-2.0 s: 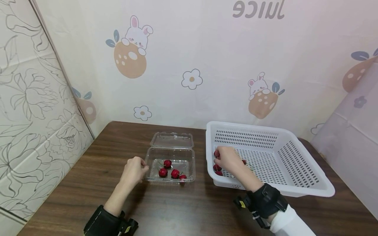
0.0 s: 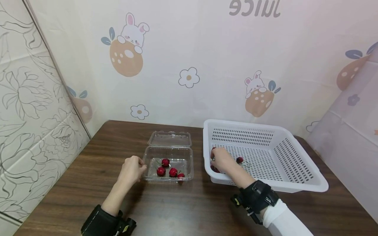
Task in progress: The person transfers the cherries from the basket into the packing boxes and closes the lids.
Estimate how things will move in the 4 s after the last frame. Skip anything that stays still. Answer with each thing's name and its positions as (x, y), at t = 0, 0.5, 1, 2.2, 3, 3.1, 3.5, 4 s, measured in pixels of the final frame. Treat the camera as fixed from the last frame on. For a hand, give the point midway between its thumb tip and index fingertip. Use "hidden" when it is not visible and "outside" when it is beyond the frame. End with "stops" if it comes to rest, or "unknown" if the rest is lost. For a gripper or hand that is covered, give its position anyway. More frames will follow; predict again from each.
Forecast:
pair of red cherries: (214, 169) (215, 168) (215, 167) (217, 161) (199, 156) (196, 156) (184, 157) (178, 159)
right hand: (217, 161) (217, 159) (219, 158) (225, 151) (207, 146) (204, 147) (190, 149) (183, 152)

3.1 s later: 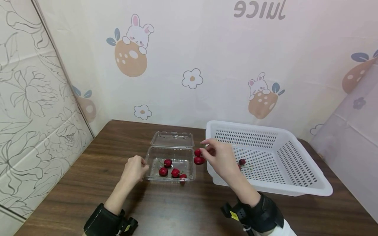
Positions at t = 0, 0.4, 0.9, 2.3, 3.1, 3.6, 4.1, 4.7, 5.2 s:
pair of red cherries: (198, 157) (186, 158) (181, 160) (178, 167) stops
right hand: (206, 148) (192, 150) (185, 153) (184, 161) (184, 162) (191, 163) (207, 163) (228, 165) (238, 167)

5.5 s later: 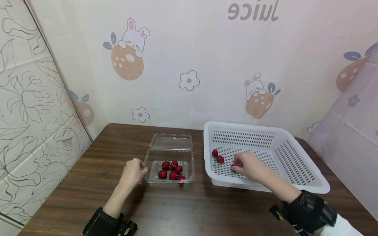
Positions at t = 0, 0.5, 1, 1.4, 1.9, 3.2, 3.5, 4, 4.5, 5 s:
pair of red cherries: hidden hidden hidden hidden hidden (236, 174) (236, 173) (236, 170) (234, 164) (228, 159)
right hand: (240, 169) (243, 176) (245, 178) (245, 179) (245, 179) (247, 179) (248, 177) (247, 172) (244, 166) (239, 161)

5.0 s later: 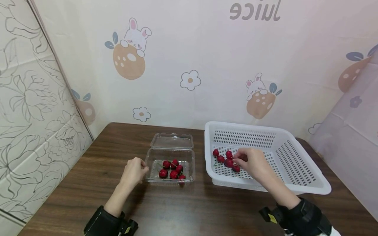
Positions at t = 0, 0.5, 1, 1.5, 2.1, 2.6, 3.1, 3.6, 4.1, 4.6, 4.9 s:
pair of red cherries: (229, 159) (221, 154) (206, 152) (193, 154) (180, 159) (174, 164) (172, 167) (169, 171) stops
right hand: (240, 162) (232, 157) (217, 155) (203, 156) (188, 162) (182, 165) (178, 169) (175, 173) (175, 174) (176, 174) (179, 174)

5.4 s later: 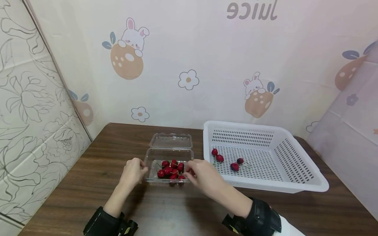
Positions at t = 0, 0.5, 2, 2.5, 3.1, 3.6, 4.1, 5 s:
right hand: (191, 175) (210, 174) (252, 166) (253, 167) (252, 170) (251, 172) stops

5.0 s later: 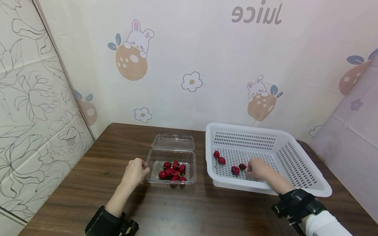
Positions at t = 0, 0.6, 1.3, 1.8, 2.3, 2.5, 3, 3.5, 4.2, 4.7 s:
pair of dark red cherries: (239, 168) (239, 168) (239, 161) (238, 157) (232, 151) (228, 151) (214, 152) (197, 153) (182, 153) (178, 156)
right hand: (254, 177) (254, 174) (255, 168) (255, 164) (249, 159) (245, 158) (231, 159) (213, 160) (195, 159) (191, 161)

